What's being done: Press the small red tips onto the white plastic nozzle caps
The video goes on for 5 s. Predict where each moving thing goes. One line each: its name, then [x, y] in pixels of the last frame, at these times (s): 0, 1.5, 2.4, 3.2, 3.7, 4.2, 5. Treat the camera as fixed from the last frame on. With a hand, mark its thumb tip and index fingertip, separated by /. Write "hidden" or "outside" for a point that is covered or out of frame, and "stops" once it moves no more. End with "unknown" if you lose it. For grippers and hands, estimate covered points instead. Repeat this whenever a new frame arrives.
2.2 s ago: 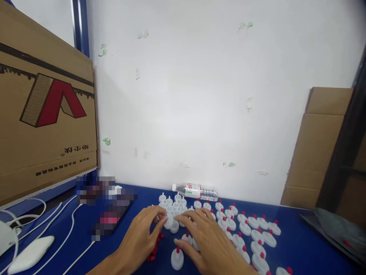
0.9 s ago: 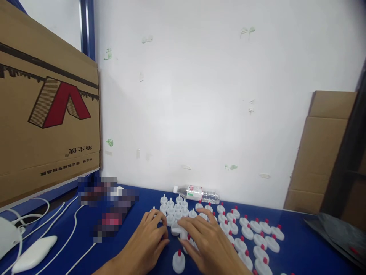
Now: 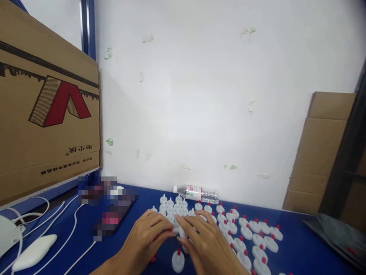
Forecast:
white plastic nozzle cap: [181, 231] hidden [207, 211] [219, 209] [221, 212] hidden hidden
small red tip: hidden hidden [201, 206] [213, 207] [216, 212] hidden hidden
left hand: [176, 232]/[174, 231] [175, 247]/[172, 257] [162, 220]/[160, 234] [159, 228]/[162, 231] [162, 226]/[165, 229] [161, 225]/[166, 232] [169, 228]/[175, 231]
right hand: [184, 236]/[173, 218] [158, 264]/[161, 225] [203, 209]/[197, 208] [219, 206]/[213, 210] [219, 209]/[215, 214] [218, 209]/[214, 212] [190, 223]/[187, 228]

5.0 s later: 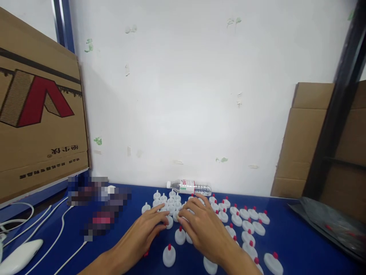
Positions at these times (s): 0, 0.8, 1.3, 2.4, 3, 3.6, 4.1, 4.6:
white plastic nozzle cap: [169, 222] [165, 239] [168, 228] [172, 228] [172, 223] [183, 216] [213, 195] hidden
small red tip: hidden hidden hidden [168, 242] [170, 239] [175, 225] [212, 191] hidden
left hand: [162, 224]/[168, 226] [166, 229]/[169, 233] [161, 230]/[170, 229] [167, 242]/[177, 219] [169, 243]/[173, 217] [163, 230]/[173, 221] [160, 234]/[168, 233] [157, 236]/[158, 234]
right hand: [182, 218]/[179, 222] [190, 211]/[186, 216] [173, 233]/[173, 228] [166, 245]/[168, 235] [159, 251]/[166, 224] [186, 216]/[177, 199] [209, 193]/[209, 203] [212, 204]/[213, 211]

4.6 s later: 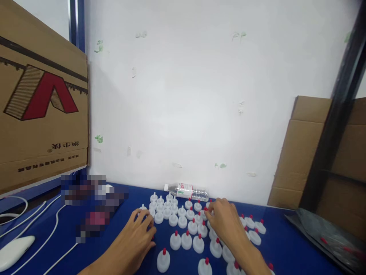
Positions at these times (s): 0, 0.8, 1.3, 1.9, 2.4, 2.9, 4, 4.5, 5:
white plastic nozzle cap: [173, 220] [173, 220] [171, 224] [164, 231] [158, 236] [159, 238] [165, 243] [166, 237] [169, 237]
left hand: [151, 240]/[153, 237] [146, 236]/[164, 237] [149, 236]/[162, 242] [149, 229]/[165, 231] [143, 235]/[161, 230] [153, 232]/[163, 238] [160, 229]/[166, 235] [161, 233]/[165, 236] [160, 242]/[167, 241]
right hand: [208, 210]/[209, 216] [201, 204]/[199, 212] [172, 233]/[166, 224] [172, 235]/[165, 228] [167, 237]/[162, 238] [169, 234]/[165, 241] [166, 247]/[162, 236] [171, 234]/[167, 239] [171, 231]/[162, 231]

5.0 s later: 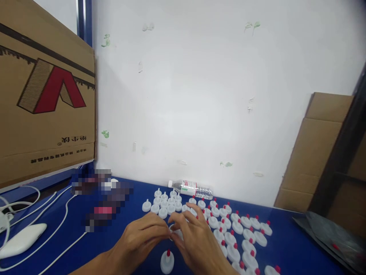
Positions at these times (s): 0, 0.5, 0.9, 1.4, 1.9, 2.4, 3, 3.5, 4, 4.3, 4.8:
white plastic nozzle cap: [173, 231] [172, 228] [170, 225] [172, 222] [178, 220] [176, 224] [170, 223] [165, 225] [218, 190] [245, 199] hidden
left hand: [164, 236]/[172, 235] [166, 240]/[176, 241] [164, 241]/[178, 239] [170, 230]/[172, 221] [161, 223]/[170, 229] [166, 223]/[169, 225] [168, 237]/[173, 204] [172, 249]/[173, 238] [156, 205]/[161, 206] [149, 198]/[152, 191] [147, 197]/[151, 204]
right hand: [176, 226]/[167, 225] [180, 228]/[169, 238] [178, 228]/[172, 242] [177, 230]/[171, 246] [184, 217]/[176, 222] [175, 224]/[166, 213] [178, 231]/[163, 230] [171, 230]/[162, 231] [220, 190]/[214, 188] [245, 194]/[242, 196] [249, 197]/[246, 199]

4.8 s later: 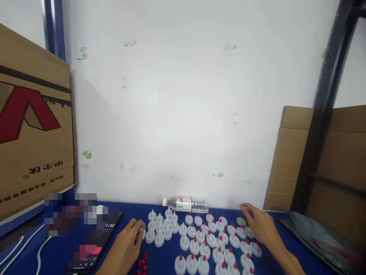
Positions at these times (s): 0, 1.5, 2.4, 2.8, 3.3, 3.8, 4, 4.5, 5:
white plastic nozzle cap: [141, 233] [184, 259] [180, 272] outside outside outside outside [228, 211] [237, 213]
small red tip: hidden hidden [164, 248] [166, 256] outside outside [167, 265] [219, 200] [230, 204]
left hand: [142, 224]/[146, 231] [150, 245]/[152, 248] [165, 244]/[164, 248] [170, 259]/[168, 256] outside/[176, 265] outside/[172, 265] [171, 268]/[173, 250] [148, 216]/[149, 221] [153, 226]/[153, 230]
right hand: [243, 207]/[240, 209] [184, 255]/[180, 238] [177, 272]/[174, 250] [179, 274]/[171, 255] outside outside/[167, 274] outside/[171, 268] [224, 209]/[220, 202] [235, 209]/[231, 205]

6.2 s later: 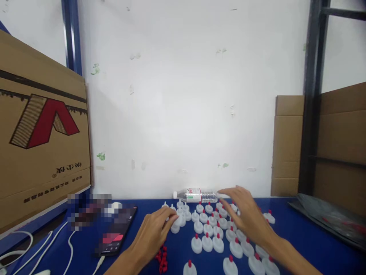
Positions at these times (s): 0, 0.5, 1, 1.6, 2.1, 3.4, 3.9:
white plastic nozzle cap: [173, 218] [197, 235] [201, 225] [203, 232] [203, 238] hidden [245, 187]
left hand: [175, 215]/[177, 219] [183, 235]/[195, 233] [165, 233]/[169, 233] [181, 225]/[184, 228] [195, 242]/[205, 241] [183, 228]/[188, 233] [174, 223]/[182, 220]
right hand: [224, 202]/[218, 193] [203, 253]/[192, 250] [208, 245]/[200, 245] [206, 251]/[204, 254] [203, 251]/[200, 252] [215, 221]/[210, 217] [243, 188]/[238, 183]

